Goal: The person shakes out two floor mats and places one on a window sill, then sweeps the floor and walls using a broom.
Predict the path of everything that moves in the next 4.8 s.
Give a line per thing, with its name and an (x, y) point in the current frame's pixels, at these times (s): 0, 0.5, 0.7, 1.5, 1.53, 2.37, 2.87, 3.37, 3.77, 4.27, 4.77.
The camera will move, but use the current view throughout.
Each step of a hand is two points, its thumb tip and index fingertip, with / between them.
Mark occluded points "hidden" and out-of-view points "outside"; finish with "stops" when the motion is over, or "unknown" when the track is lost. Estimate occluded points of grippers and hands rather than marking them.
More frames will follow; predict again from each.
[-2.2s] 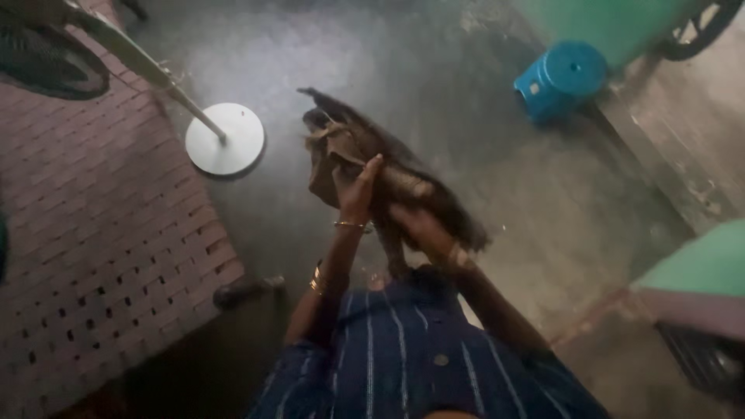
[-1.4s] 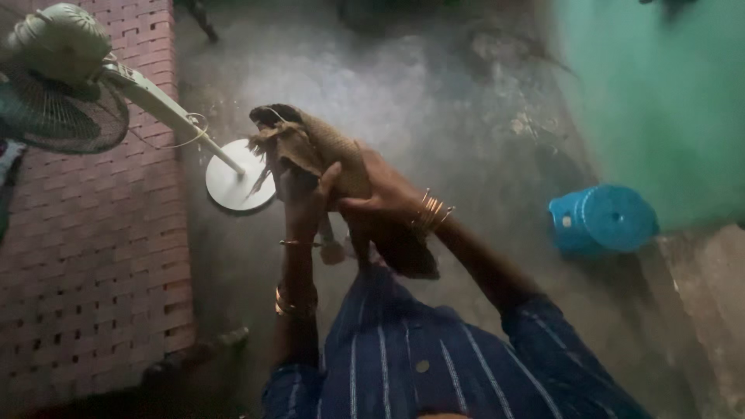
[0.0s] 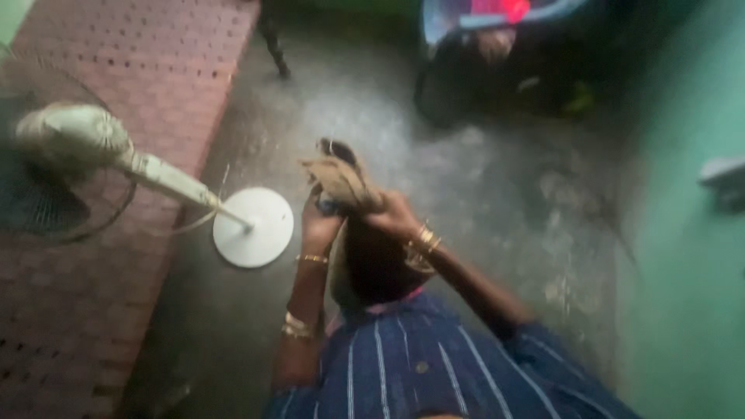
brown burlap mat: (363, 215) (401, 125) (403, 95) outside outside outside outside outside outside outside hidden
grass broom with blue striped handle: (327, 208) (348, 136) (352, 72) outside outside outside outside outside outside outside (360, 25)
left hand: (339, 188)/(334, 175) (364, 115)/(342, 96) (377, 63)/(357, 48) outside outside outside outside outside outside outside (350, 9)/(340, 20)
right hand: (363, 216)/(359, 198) (415, 113)/(403, 99) (419, 77)/(408, 69) outside outside outside unknown

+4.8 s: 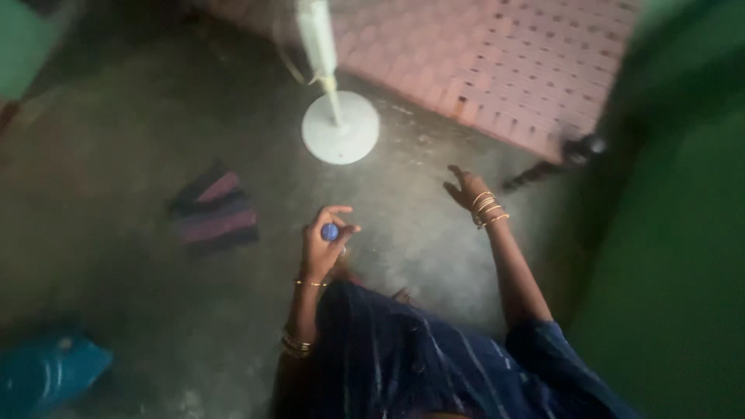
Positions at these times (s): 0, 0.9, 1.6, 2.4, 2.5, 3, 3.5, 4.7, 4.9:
striped woven mat: (215, 212) (215, 212) (215, 212) (215, 212) (215, 212) (215, 212) (238, 261) (240, 276) (217, 250)
grass broom with blue striped handle: (331, 233) (187, 255) (169, 193) (127, 170) (136, 172) (159, 157) (191, 112) (190, 154) (174, 172)
left hand: (358, 227)/(348, 212) (207, 237)/(194, 231) (164, 171)/(168, 173) (116, 156)/(126, 156) (126, 159)/(136, 160) (170, 125)/(176, 124) (188, 79)/(194, 78) (164, 137)/(167, 138) (146, 153)/(144, 160)
right hand: (445, 185)/(449, 167) (295, 184)/(290, 171) (264, 138)/(259, 131) (214, 131)/(209, 130) (206, 130)/(193, 131) (195, 165)/(201, 162) (162, 188)/(137, 188) (202, 249)/(200, 251) (180, 232)/(184, 228)

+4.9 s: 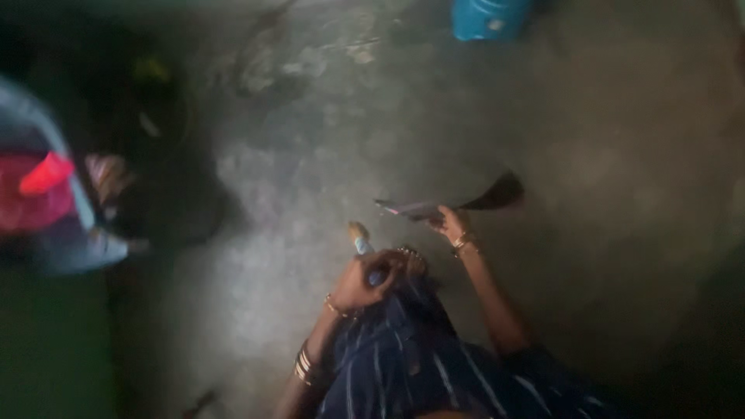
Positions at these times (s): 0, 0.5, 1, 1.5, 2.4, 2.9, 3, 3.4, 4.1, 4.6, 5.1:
striped woven mat: (452, 204) (401, 179) (291, 166) (212, 174) (14, 157) outside outside outside outside stops
grass broom with blue striped handle: (363, 247) (310, 229) (230, 254) (148, 229) outside outside outside outside outside outside outside
left hand: (396, 268)/(401, 260) (379, 229)/(361, 183) (248, 215)/(210, 195) (152, 207)/(134, 191) outside outside outside outside outside outside outside
right hand: (437, 206)/(439, 212) (400, 177)/(415, 199) (256, 169)/(270, 180) (177, 152)/(190, 169) outside outside outside outside outside outside outside

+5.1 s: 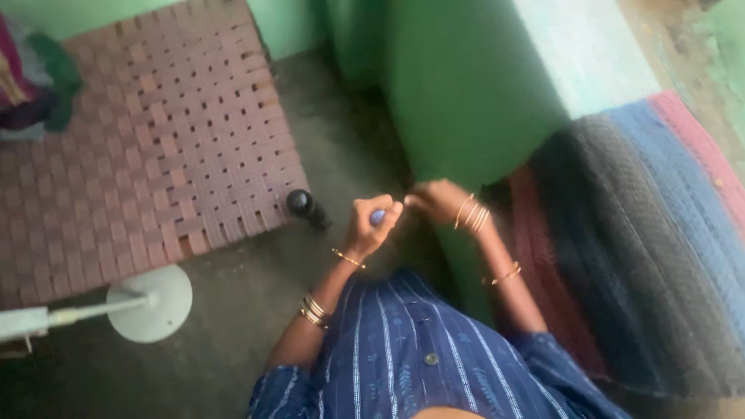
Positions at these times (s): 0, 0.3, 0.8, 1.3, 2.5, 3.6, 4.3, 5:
grass broom with blue striped handle: (377, 218) (379, 217) (335, 148) (330, 108) (290, 37) outside outside outside
left hand: (401, 205)/(384, 223) (395, 194)/(387, 209) (393, 165)/(394, 164) (382, 126)/(380, 134) (294, 47)/(294, 45) outside outside outside
right hand: (406, 203)/(413, 201) (389, 236)/(385, 235) (368, 151)/(353, 175) (342, 129)/(334, 118) (327, 60)/(324, 49) outside outside outside

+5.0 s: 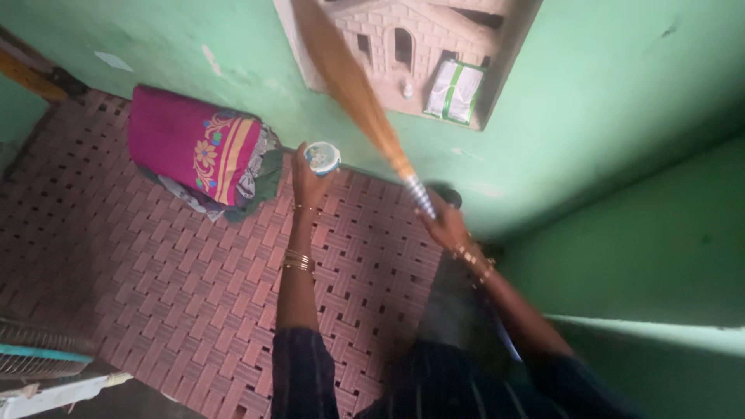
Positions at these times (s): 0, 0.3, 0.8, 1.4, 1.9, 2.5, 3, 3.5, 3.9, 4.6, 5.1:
grass broom with blue striped handle: (410, 180) (432, 176) (429, 207) (436, 238) (431, 222) (431, 226) (424, 213) (425, 194) (468, 182) (409, 97) (359, 23)
small round blue and white tub: (321, 158) (321, 164) (317, 168) (317, 174) (317, 182) (314, 186) (320, 190) (322, 191) (331, 184) (321, 141) (321, 129)
left hand: (336, 169)/(302, 142) (337, 173)/(300, 148) (333, 179)/(295, 150) (334, 184)/(296, 158) (333, 190)/(296, 164) (331, 193)/(294, 170) (335, 198)/(301, 174) (337, 196)/(301, 175) (346, 193)/(312, 167) (338, 151)/(293, 121) (339, 142)/(291, 112)
right hand: (417, 212)/(427, 187) (445, 218)/(456, 187) (441, 233)/(447, 214) (455, 259)/(449, 245) (451, 240)/(443, 237) (452, 242)/(448, 252) (445, 226)/(440, 238) (442, 208)/(438, 221) (489, 218)/(480, 175) unknown

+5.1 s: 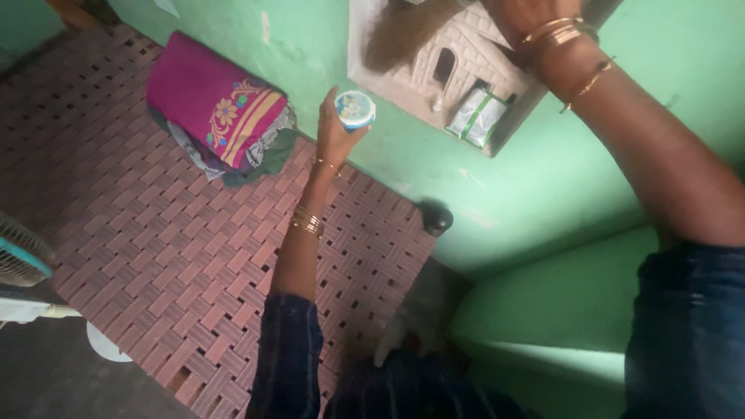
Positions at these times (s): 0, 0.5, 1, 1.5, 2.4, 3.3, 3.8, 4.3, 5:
grass broom with blue striped handle: (425, 23) outside (452, 45) (472, 15) (529, 9) (491, 151) (472, 205) (478, 234) (482, 243)
small round blue and white tub: (355, 111) (356, 109) (341, 107) (343, 107) (336, 117) (363, 93) (367, 90) (367, 100) (367, 113)
left hand: (367, 127)/(333, 87) (376, 123)/(342, 86) (366, 122)/(330, 83) (363, 122)/(329, 84) (355, 127)/(324, 93) (379, 85)/(354, 56) (381, 88)/(354, 61) unknown
right hand: (502, 25)/(504, 11) (578, 1)/outside (479, 22)/(472, 25) (509, 3)/outside (583, 11)/(589, 14) (517, 139)/(501, 137) (511, 206)/(483, 194) (494, 250)/(493, 239) (497, 262)/(500, 247)

